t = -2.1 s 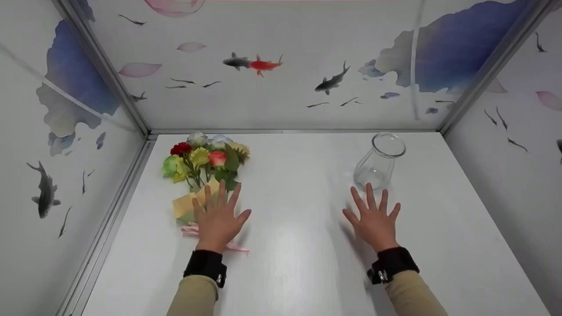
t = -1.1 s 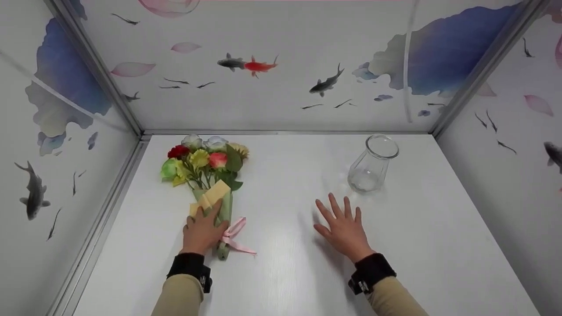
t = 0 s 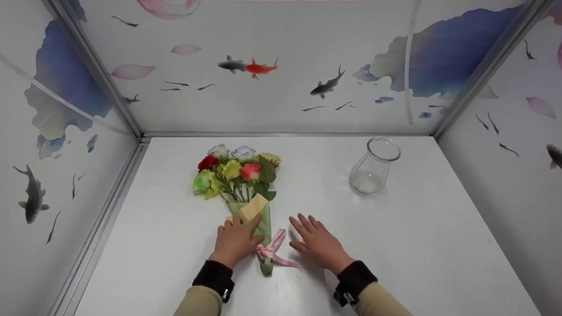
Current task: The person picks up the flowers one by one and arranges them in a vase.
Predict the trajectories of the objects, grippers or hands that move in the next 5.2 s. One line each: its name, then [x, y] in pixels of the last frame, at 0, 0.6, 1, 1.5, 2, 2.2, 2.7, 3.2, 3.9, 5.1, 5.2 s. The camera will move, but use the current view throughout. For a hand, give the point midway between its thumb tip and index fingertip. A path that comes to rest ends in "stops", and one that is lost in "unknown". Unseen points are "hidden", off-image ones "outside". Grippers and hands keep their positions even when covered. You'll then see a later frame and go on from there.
paper-wrapped flower bouquet: [243, 194] [251, 199] [254, 202] [254, 201] [255, 204] [254, 205] [249, 213] [247, 215] [246, 215] [243, 221] [243, 221]
pink ribbon: [270, 251] [272, 255] [275, 256] [275, 256] [277, 258] [281, 260] [291, 261] [292, 262] [292, 261] stops
left hand: [266, 226] [276, 233] [279, 235] [270, 225] [257, 215] [259, 219] [258, 217] [260, 222] stops
right hand: [295, 231] [281, 241] [279, 245] [282, 245] [287, 246] [291, 246] [298, 244] [300, 244] [298, 246] [303, 242] [303, 242]

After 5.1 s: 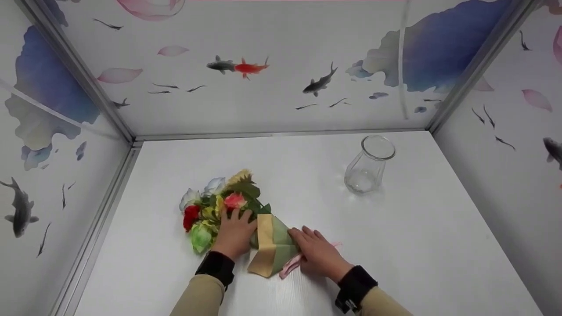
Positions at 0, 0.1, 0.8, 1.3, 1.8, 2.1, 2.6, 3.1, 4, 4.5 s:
paper-wrapped flower bouquet: [239, 226] [239, 226] [245, 217] [245, 214] [248, 210] [247, 210] [242, 207] [234, 202] stops
pink ribbon: [293, 263] [294, 263] [291, 255] [291, 251] [294, 247] [295, 247] [291, 242] [285, 235] [288, 234] [290, 233]
left hand: [258, 227] [258, 227] [264, 217] [294, 226] [296, 239] [295, 239] [288, 238] [280, 230] [262, 229] [261, 242]
right hand: [300, 244] [301, 244] [302, 239] [303, 236] [304, 235] [302, 235] [301, 235] [296, 248] [309, 230] [320, 231]

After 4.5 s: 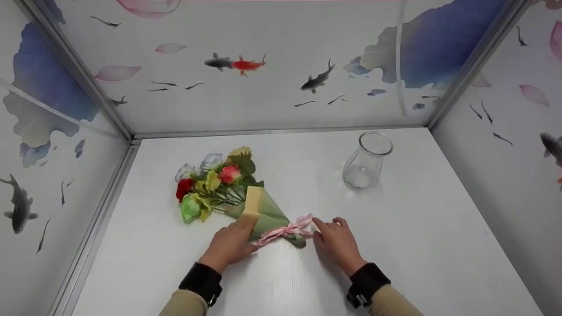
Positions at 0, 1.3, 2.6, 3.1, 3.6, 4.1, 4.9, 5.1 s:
left hand: [259, 238] [258, 248] [272, 236] [273, 227] [270, 227] [264, 228] [249, 226] [242, 227]
right hand: [318, 227] [315, 227] [305, 244] [314, 235] [327, 230] [327, 232] [339, 233] [342, 232]

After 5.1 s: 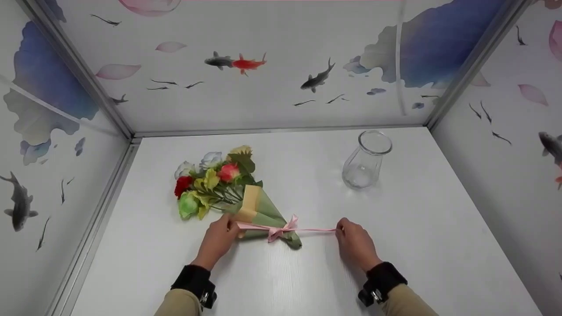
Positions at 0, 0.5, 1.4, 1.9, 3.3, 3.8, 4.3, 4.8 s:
left hand: [240, 226] [224, 231] [200, 237] [184, 242] [217, 212] [268, 221] [272, 228] [272, 232]
right hand: [340, 232] [347, 231] [359, 229] [367, 228] [350, 209] [315, 216] [302, 223] [293, 231]

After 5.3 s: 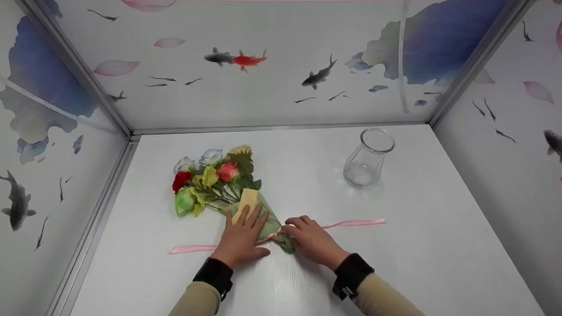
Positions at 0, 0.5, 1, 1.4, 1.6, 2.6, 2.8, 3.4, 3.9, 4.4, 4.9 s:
pink ribbon: [280, 232] [277, 235] [277, 237] [278, 238] [278, 239] [282, 239] [283, 236] [285, 230] [288, 226] stops
right hand: [290, 234] [285, 234] [285, 237] [287, 234] [289, 235] [291, 241] [292, 235] [294, 221] [305, 210] [311, 186] [326, 165]

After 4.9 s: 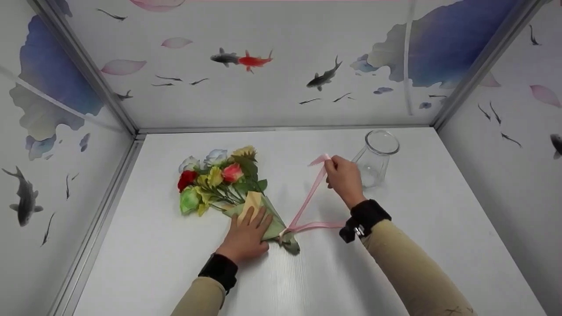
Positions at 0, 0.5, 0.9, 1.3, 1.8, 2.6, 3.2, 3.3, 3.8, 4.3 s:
left hand: [272, 229] [273, 229] [273, 229] [272, 229] [273, 230] [271, 229] [270, 228] [271, 227] [272, 225] [279, 213]
right hand: [331, 167] [358, 149] [330, 178] [296, 223] [296, 235] [319, 249] [318, 231] [315, 231] [294, 229] [291, 231]

